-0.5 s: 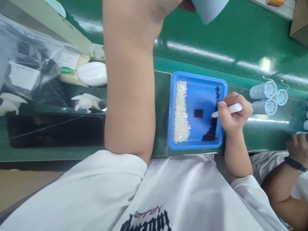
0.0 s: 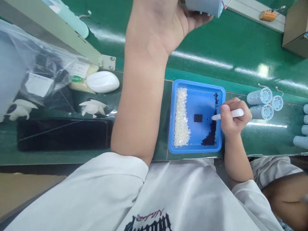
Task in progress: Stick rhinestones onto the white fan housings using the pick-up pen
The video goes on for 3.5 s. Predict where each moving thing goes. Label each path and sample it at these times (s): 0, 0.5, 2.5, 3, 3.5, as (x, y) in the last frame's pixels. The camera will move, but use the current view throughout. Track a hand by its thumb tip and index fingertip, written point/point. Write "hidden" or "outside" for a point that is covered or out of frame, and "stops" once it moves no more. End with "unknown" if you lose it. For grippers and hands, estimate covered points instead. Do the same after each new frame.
pale blue-white fan housing: hidden outside hidden (255, 44) (236, 88)
white pick-up pen: (229, 115) (222, 111) (235, 103) (234, 90) (267, 106)
right hand: (223, 103)/(223, 114) (214, 103)/(218, 114) (236, 107)/(217, 101) (236, 92)/(214, 90) (269, 118)/(244, 103)

